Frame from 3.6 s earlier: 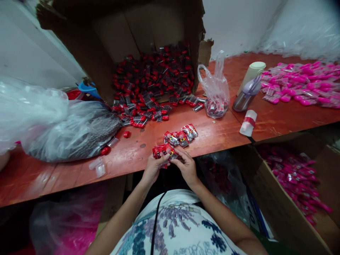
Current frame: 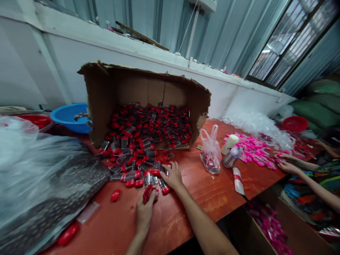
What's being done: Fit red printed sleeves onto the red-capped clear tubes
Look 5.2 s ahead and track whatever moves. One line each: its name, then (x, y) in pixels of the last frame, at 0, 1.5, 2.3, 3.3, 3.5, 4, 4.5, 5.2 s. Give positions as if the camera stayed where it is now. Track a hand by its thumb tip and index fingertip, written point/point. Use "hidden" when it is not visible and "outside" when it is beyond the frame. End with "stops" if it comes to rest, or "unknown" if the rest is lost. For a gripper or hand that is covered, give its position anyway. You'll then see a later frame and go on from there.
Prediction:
stack of red printed sleeves: (149, 193) (134, 228) (147, 225) (153, 217) (161, 212) (166, 213) (169, 213) (156, 218)
red-capped clear tube: hidden (172, 214) (176, 221) (179, 223) (178, 219) (183, 221) (206, 194) (205, 195)
left hand: (156, 192)/(154, 189) (147, 220)/(146, 220) (162, 219)/(159, 219) (172, 224)/(164, 212) (178, 226)/(169, 209) (182, 224)/(175, 213) (179, 215)/(175, 210) (166, 214)/(161, 213)
right hand: (162, 173)/(163, 165) (169, 217)/(164, 211) (176, 227)/(172, 217) (177, 231)/(172, 216) (179, 228)/(176, 208) (181, 235)/(178, 215) (202, 204)/(202, 192) (177, 193)/(176, 184)

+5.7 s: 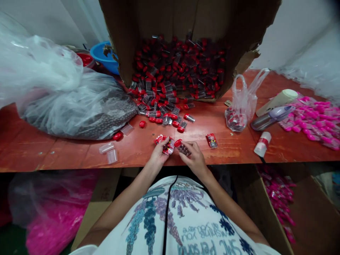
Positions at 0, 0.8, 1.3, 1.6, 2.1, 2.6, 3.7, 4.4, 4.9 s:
stack of red printed sleeves: (164, 142) (166, 139) (168, 138) (173, 140) (172, 139) (175, 140) (175, 144) (160, 140) (162, 142)
red-capped clear tube: (183, 148) (182, 147) (185, 148) (187, 149) (188, 149) (188, 150) (206, 141) stops
red-capped clear tube: (182, 127) (182, 127) (182, 127) (182, 127) (182, 127) (182, 127) (182, 127) (183, 126) (187, 144)
left hand: (170, 138)/(167, 139) (179, 144)/(175, 142) (182, 148)/(178, 144) (185, 149)/(181, 146) (184, 147)/(182, 142) (187, 147)/(183, 143) (183, 148)/(181, 145) (170, 142)/(165, 140) (169, 141)/(166, 140)
right hand: (183, 152)/(182, 140) (184, 153)/(182, 144) (184, 154)/(184, 144) (184, 155)/(187, 141) (184, 155)/(187, 142) (185, 155)/(187, 143) (203, 146)/(207, 139) (178, 131)/(179, 124) (187, 148)/(188, 137)

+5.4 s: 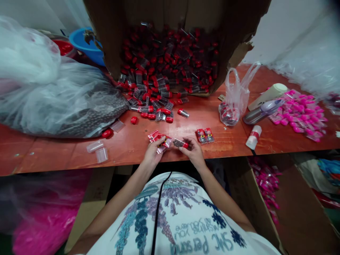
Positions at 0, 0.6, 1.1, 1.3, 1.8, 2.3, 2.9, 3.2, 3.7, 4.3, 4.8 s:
stack of red printed sleeves: (158, 139) (159, 139) (158, 138) (159, 138) (158, 139) (159, 139) (163, 137) (161, 135) (165, 137) stops
red-capped clear tube: (181, 144) (178, 147) (177, 147) (176, 149) (178, 148) (180, 147) (180, 146) (179, 146) (181, 146) (177, 145) (195, 135)
left hand: (165, 138)/(163, 137) (167, 138)/(165, 138) (169, 139)/(166, 139) (171, 140)/(167, 139) (168, 139)/(165, 139) (171, 140)/(167, 140) (177, 145)/(173, 141) (174, 144)/(171, 140) (178, 146)/(174, 143) (179, 149)/(176, 145) (170, 140)/(171, 140)
right hand: (181, 148)/(184, 139) (177, 147)/(180, 140) (176, 147)/(179, 140) (175, 149)/(179, 143) (178, 148)/(182, 143) (178, 148)/(182, 144) (176, 151)/(181, 144) (177, 151)/(177, 142) (179, 150)/(182, 142) (176, 152)/(176, 141) (183, 143)/(184, 137)

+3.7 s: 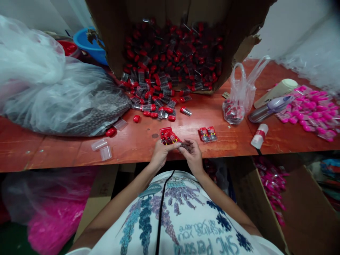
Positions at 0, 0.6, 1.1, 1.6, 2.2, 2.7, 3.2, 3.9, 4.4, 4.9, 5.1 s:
stack of red printed sleeves: (167, 135) (168, 138) (166, 137) (153, 137) (145, 139) (149, 139) (152, 134) (157, 133) (160, 134) (159, 135) (162, 137)
red-capped clear tube: (184, 145) (180, 143) (198, 133) stops
red-capped clear tube: hidden hidden hidden hidden (174, 133) (169, 142) (170, 142) (176, 140) (178, 142) stops
left hand: (180, 145)/(177, 142) (181, 148)/(178, 143) (173, 139)/(173, 138) (161, 137)/(157, 136) (154, 135)/(150, 135) (158, 134)/(155, 135) (165, 137)/(163, 137) (170, 139)/(166, 135) (173, 143)/(171, 139) (172, 142)/(170, 139) (175, 146)/(173, 142)
right hand: (181, 148)/(185, 141) (179, 151)/(178, 139) (186, 142)/(186, 136) (177, 126)/(173, 121) (174, 137)/(173, 131) (169, 147)/(168, 139) (171, 145)/(171, 139) (175, 144)/(176, 139) (177, 145)/(177, 140) (176, 149)/(176, 141) (175, 149)/(176, 138)

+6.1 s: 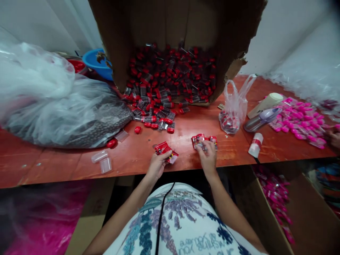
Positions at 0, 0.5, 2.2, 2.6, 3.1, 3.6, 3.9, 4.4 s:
stack of red printed sleeves: (165, 151) (159, 150) (145, 150) (149, 146) (152, 148) (152, 146) stops
red-capped clear tube: hidden (165, 137) (167, 145) (169, 151) (173, 149) (170, 152) stops
left hand: (172, 152)/(170, 149) (165, 149)/(163, 148) (155, 148)/(151, 147) (156, 143)/(153, 143) (160, 146)/(157, 146) (163, 148)/(160, 146) (169, 152)/(164, 148) (168, 151)/(162, 142)
right hand: (197, 147)/(198, 141) (171, 145)/(168, 135) (168, 149)/(161, 144) (171, 152)/(169, 150) (176, 150)/(173, 149) (174, 154)/(171, 151) stops

